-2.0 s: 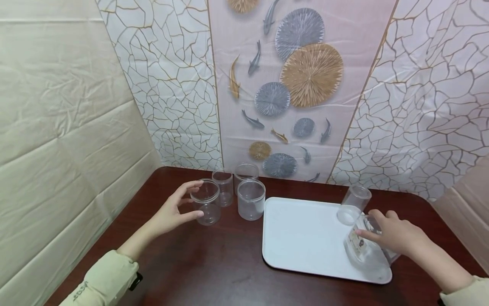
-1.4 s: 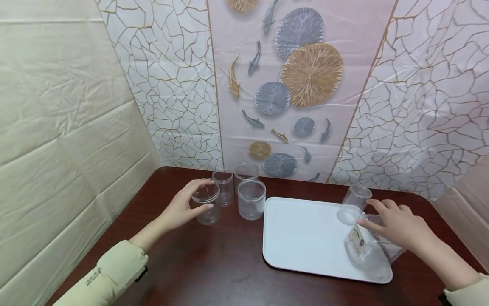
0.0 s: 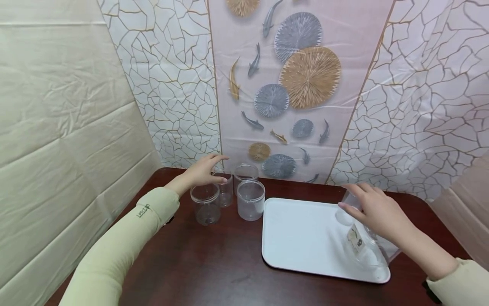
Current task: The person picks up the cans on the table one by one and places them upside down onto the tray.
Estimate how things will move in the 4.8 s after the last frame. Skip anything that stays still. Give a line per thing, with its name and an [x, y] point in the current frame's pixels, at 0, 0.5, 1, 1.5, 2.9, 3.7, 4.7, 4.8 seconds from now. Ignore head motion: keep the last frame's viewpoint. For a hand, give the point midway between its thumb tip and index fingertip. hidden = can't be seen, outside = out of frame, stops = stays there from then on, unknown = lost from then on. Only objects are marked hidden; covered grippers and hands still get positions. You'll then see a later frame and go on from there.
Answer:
slim clear plastic can: [224, 189] [224, 189] [224, 189] [224, 189] [218, 174] [219, 164] [227, 175] [230, 176]
left hand: [234, 168] [236, 169] [236, 173] [236, 182] [223, 169] [222, 163] [228, 174] [229, 175]
right hand: [345, 195] [328, 188] [322, 190] [320, 195] [322, 197] [325, 194] [331, 187] [330, 188]

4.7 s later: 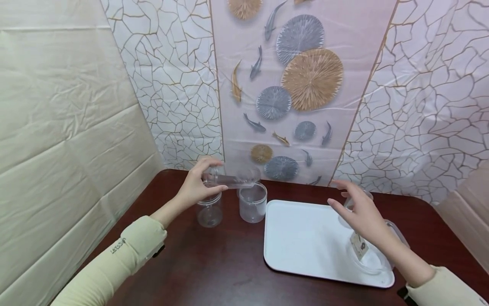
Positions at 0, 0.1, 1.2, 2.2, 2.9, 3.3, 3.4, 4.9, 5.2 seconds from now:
slim clear plastic can: [229, 177] [232, 178] [266, 190] [289, 198] [294, 205] [292, 206] [292, 206] [309, 200] [315, 195]
left hand: [230, 175] [231, 177] [258, 187] [279, 193] [283, 202] [279, 203] [278, 203] [255, 203] [245, 202]
right hand: [334, 190] [333, 190] [318, 187] [316, 186] [311, 200] [310, 202] [310, 201] [331, 197] [337, 193]

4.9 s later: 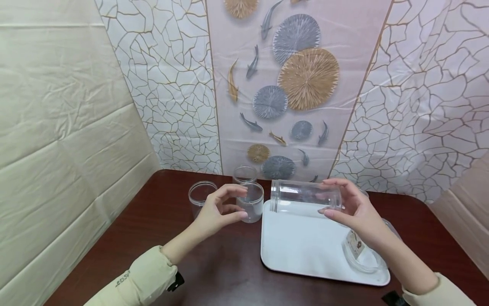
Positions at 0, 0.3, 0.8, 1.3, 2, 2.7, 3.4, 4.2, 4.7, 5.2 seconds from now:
slim clear plastic can: [306, 199] [311, 194] [315, 186] [311, 184] [310, 187] [309, 192] [314, 198] stops
left hand: [251, 203] [242, 202] [230, 206] [222, 208] stops
right hand: [327, 196] [333, 192] [336, 184] [329, 176] [320, 175] [312, 183] [315, 189] [314, 195] stops

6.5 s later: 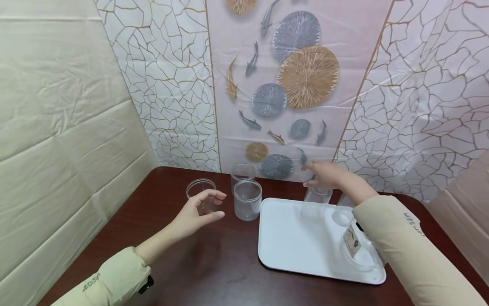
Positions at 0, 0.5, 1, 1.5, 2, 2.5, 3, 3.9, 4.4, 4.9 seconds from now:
left hand: [230, 205] [241, 194] [250, 189] [258, 188] [261, 189] [263, 189] [263, 193] [262, 198] [260, 198] [257, 191]
right hand: [306, 177] [306, 174] [302, 183] [301, 198] [296, 204] [293, 207] [292, 207] unknown

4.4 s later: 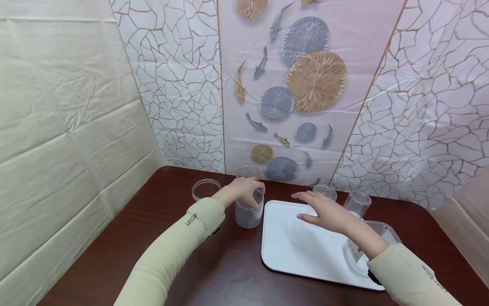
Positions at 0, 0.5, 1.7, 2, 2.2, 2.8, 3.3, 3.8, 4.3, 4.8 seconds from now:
wide frosted plastic can: [249, 207] [246, 199] [264, 171] [269, 167] [269, 164] [276, 172] [281, 178] [282, 182] [282, 185] [282, 188]
left hand: [265, 199] [262, 193] [259, 163] [257, 157] [257, 155] [262, 161] [267, 167] [268, 171] [267, 176] [266, 183]
right hand: [299, 204] [299, 203] [311, 180] [315, 173] [315, 172] [311, 166] [308, 169] [305, 172] [304, 174] [304, 177]

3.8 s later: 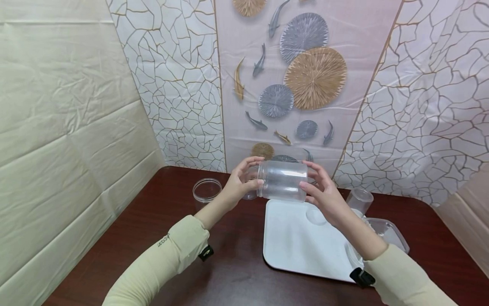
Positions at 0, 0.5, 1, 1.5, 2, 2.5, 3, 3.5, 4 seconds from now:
wide frosted plastic can: [282, 180] [281, 183] [282, 187] [284, 190] [288, 196] [299, 205] [305, 211] [312, 217] [314, 227]
left hand: [267, 170] [267, 174] [266, 182] [264, 187] [254, 189] [235, 192] [217, 187] [214, 189] [208, 190]
right hand: [305, 170] [304, 172] [304, 175] [303, 178] [306, 182] [310, 189] [312, 196] [314, 204] [314, 214]

